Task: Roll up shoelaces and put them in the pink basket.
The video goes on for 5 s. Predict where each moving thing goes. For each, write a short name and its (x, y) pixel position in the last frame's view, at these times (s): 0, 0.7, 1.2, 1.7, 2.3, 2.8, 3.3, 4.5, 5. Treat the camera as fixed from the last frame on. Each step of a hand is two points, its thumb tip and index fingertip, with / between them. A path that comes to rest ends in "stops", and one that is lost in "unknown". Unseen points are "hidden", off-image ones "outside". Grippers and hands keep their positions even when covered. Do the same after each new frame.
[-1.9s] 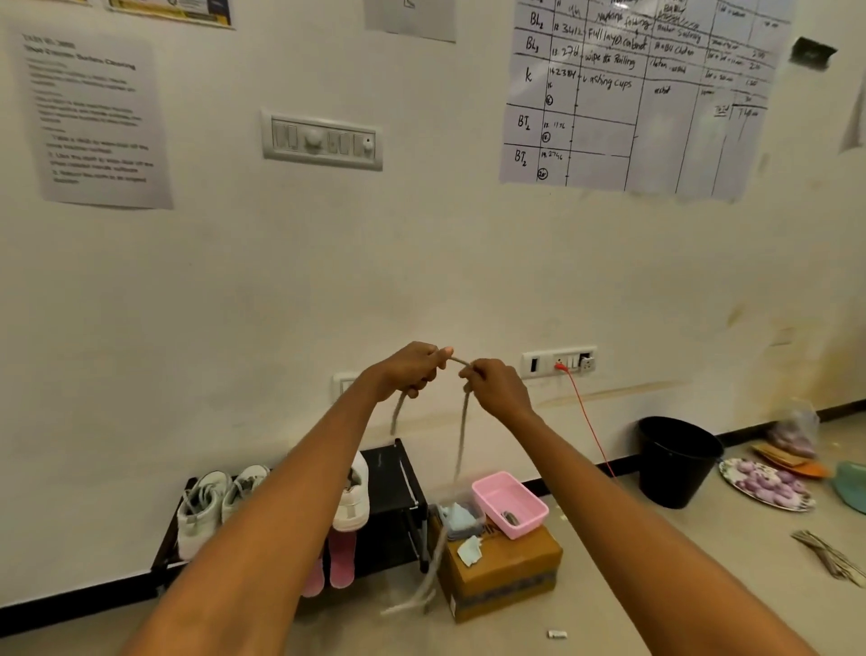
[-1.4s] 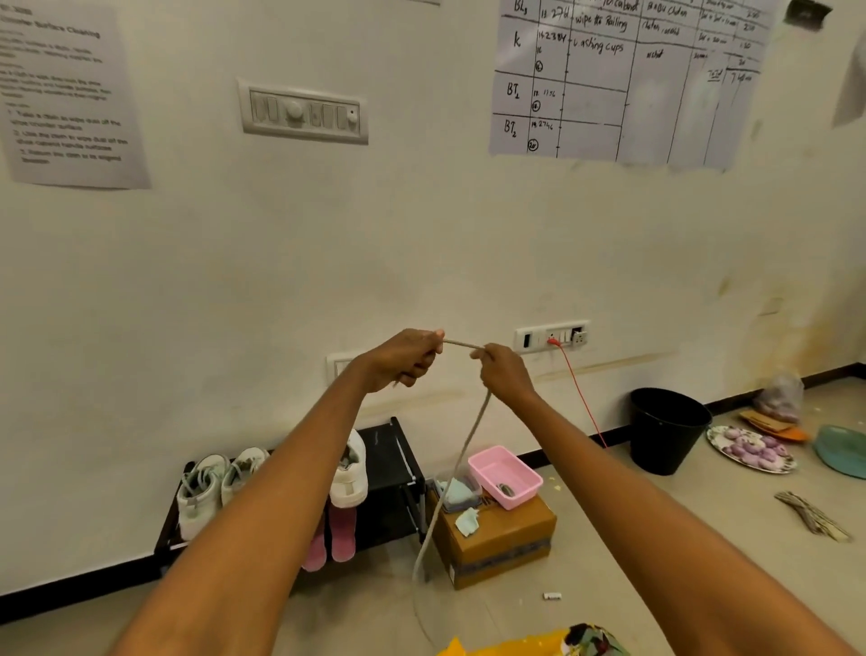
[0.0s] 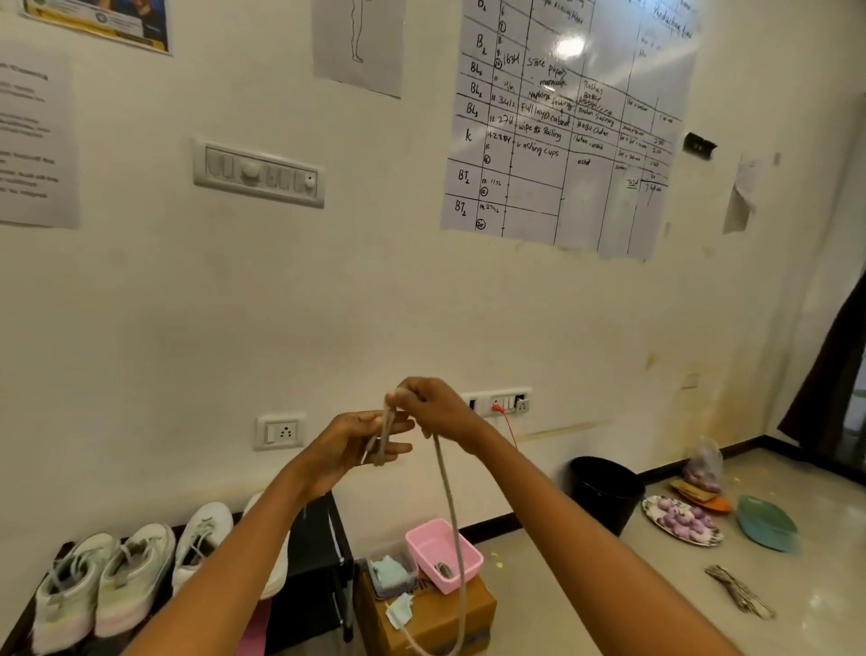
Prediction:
grey shoelace: (438, 453) (387, 452) (397, 446) (405, 479) (375, 471) (401, 485) (376, 466) (407, 517) (423, 570)
left hand: (381, 416)/(405, 416) (361, 409)/(402, 434) (357, 398)/(414, 425) (385, 427)/(432, 468) (358, 425)/(387, 446) (386, 433)/(418, 487) (353, 440)/(385, 440) (379, 486)/(413, 510) (405, 541)/(425, 551)
right hand: (390, 390)/(392, 406) (394, 467)/(401, 479) (415, 472)/(413, 488) (393, 418)/(408, 440) (376, 499)/(380, 504) (400, 431)/(403, 450) (390, 499)/(379, 494) (381, 503)/(380, 522) (409, 599)/(418, 581)

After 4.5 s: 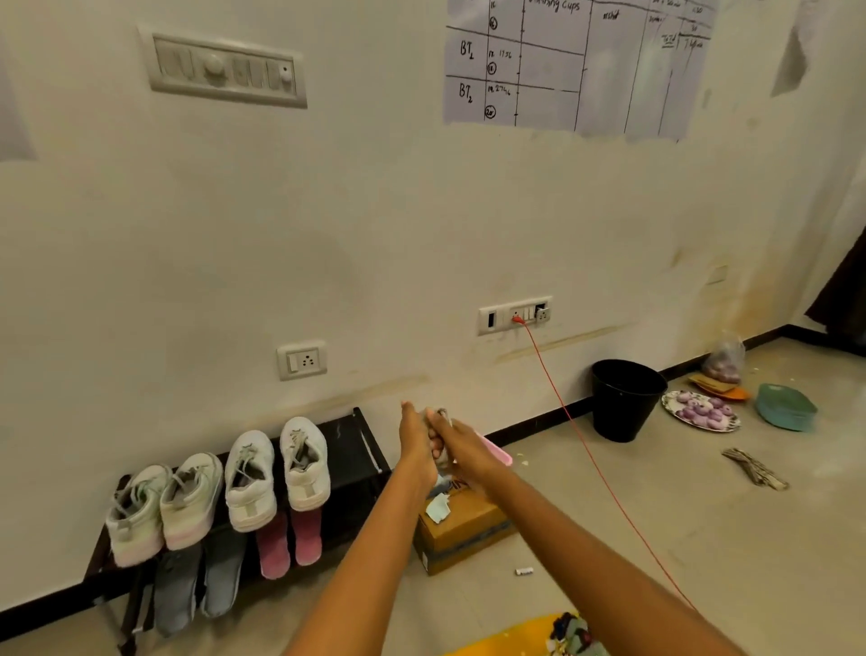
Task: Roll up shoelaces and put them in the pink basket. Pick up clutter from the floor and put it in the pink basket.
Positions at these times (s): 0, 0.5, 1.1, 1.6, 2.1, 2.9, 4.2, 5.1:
grey shoelace: (441, 430) (457, 472) (493, 454) (491, 458) stops
small white battery: (524, 572) (524, 572) (524, 572) (524, 572) (524, 572) (513, 550) (475, 420) (462, 438)
small white battery: hidden hidden (494, 620) (494, 620) (494, 620) (494, 620) (467, 459) (461, 462)
left hand: (409, 402)/(446, 423) (438, 451)/(458, 458) (475, 435)/(484, 446) (479, 440)/(490, 452) (478, 444)/(480, 452) (476, 636)/(476, 630) (471, 464)/(468, 469) (451, 445)/(447, 447)
right hand: (414, 418)/(415, 437) (447, 499)/(454, 483) (490, 449)/(491, 451) (483, 464)/(484, 466) (493, 436)/(494, 435) (521, 572)/(518, 569) (475, 452)/(476, 452) (460, 458)/(462, 458)

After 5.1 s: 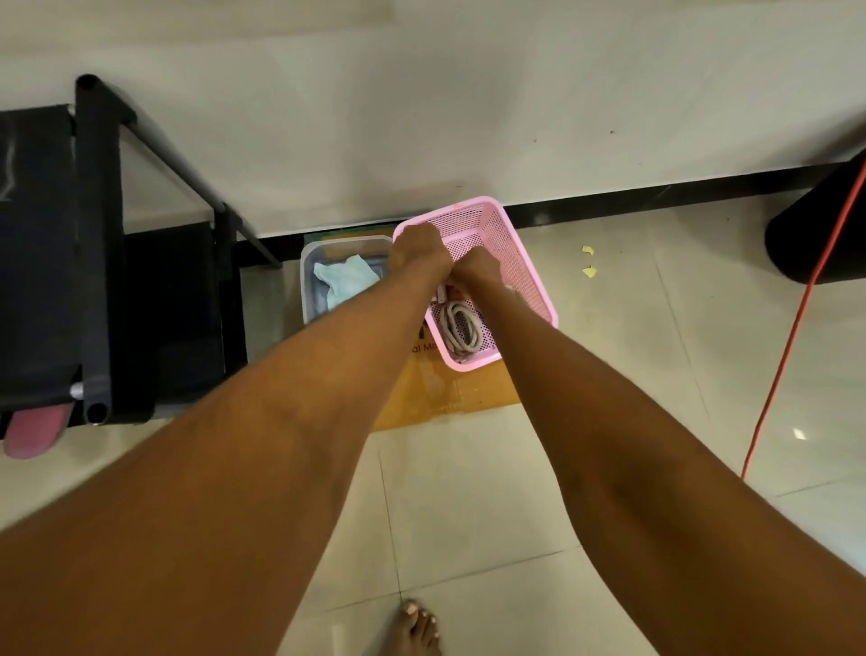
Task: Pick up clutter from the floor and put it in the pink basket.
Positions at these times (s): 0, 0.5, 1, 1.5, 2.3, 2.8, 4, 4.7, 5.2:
slim blue case with orange cap: hidden hidden hidden (265, 577) outside outside (479, 284) (469, 271) (471, 274)
small red packet: outside outside outside outside outside outside (441, 290) (451, 279) (446, 271)
left hand: (433, 243)/(425, 238) (386, 333)/(383, 328) (244, 568)/(251, 565) (169, 634)/(187, 607) outside outside (441, 297)/(436, 303) (447, 258)/(436, 244) (501, 321)/(491, 306)
right hand: (447, 272)/(452, 272) (430, 308)/(423, 306) (272, 562)/(275, 563) (261, 568)/(281, 569) outside outside (485, 290)/(482, 298) (474, 247)/(478, 259) (543, 335)/(536, 326)

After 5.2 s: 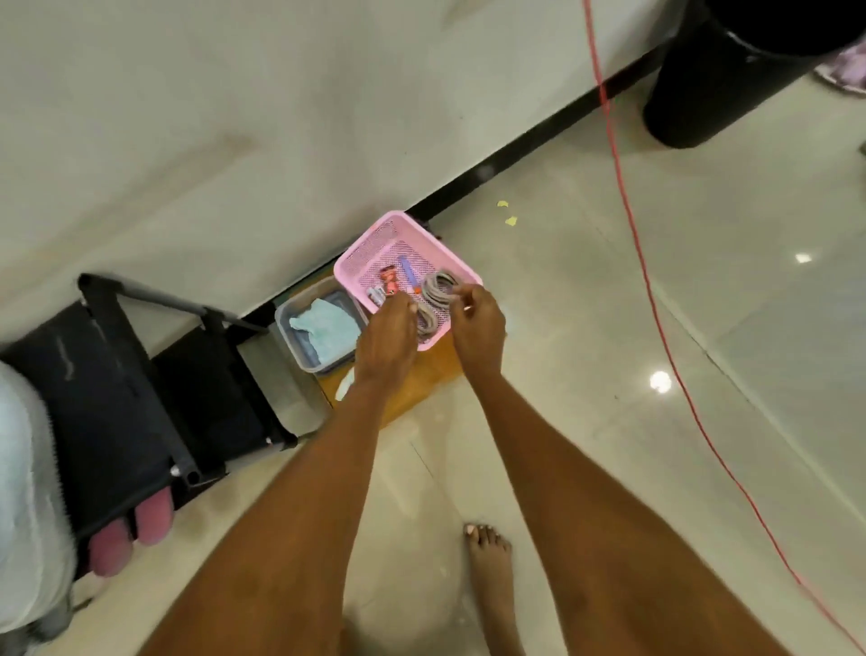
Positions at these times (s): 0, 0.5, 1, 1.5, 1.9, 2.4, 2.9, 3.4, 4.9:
small round pink jar: outside outside outside (516, 618) (388, 551) (194, 637) outside outside outside
left hand: (421, 306)/(414, 297) (557, 603)/(540, 598) outside (490, 601)/(489, 605) (357, 548)/(364, 542) outside outside outside outside
right hand: (458, 300)/(453, 296) (586, 641)/(581, 620) outside (503, 616)/(521, 607) (373, 561)/(387, 540) outside/(184, 628) outside outside outside

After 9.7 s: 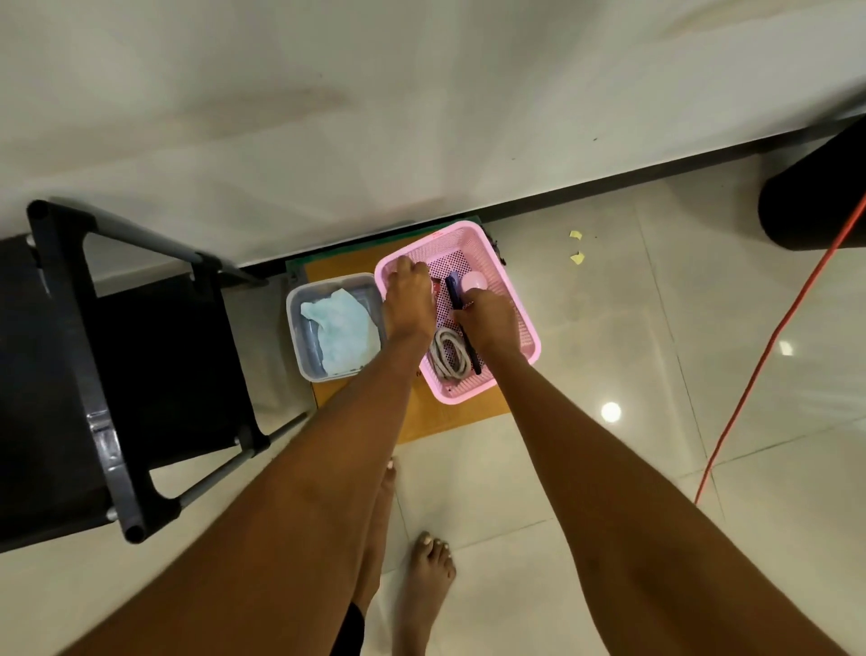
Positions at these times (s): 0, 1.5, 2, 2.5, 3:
left hand: (429, 288)/(419, 257) (407, 297)/(418, 262) (434, 336)/(412, 293) (439, 363)/(408, 308) (428, 356)/(404, 309)
right hand: (456, 307)/(459, 303) (445, 286)/(455, 286) (432, 296)/(432, 287) (490, 314)/(509, 282) (501, 323)/(512, 296)

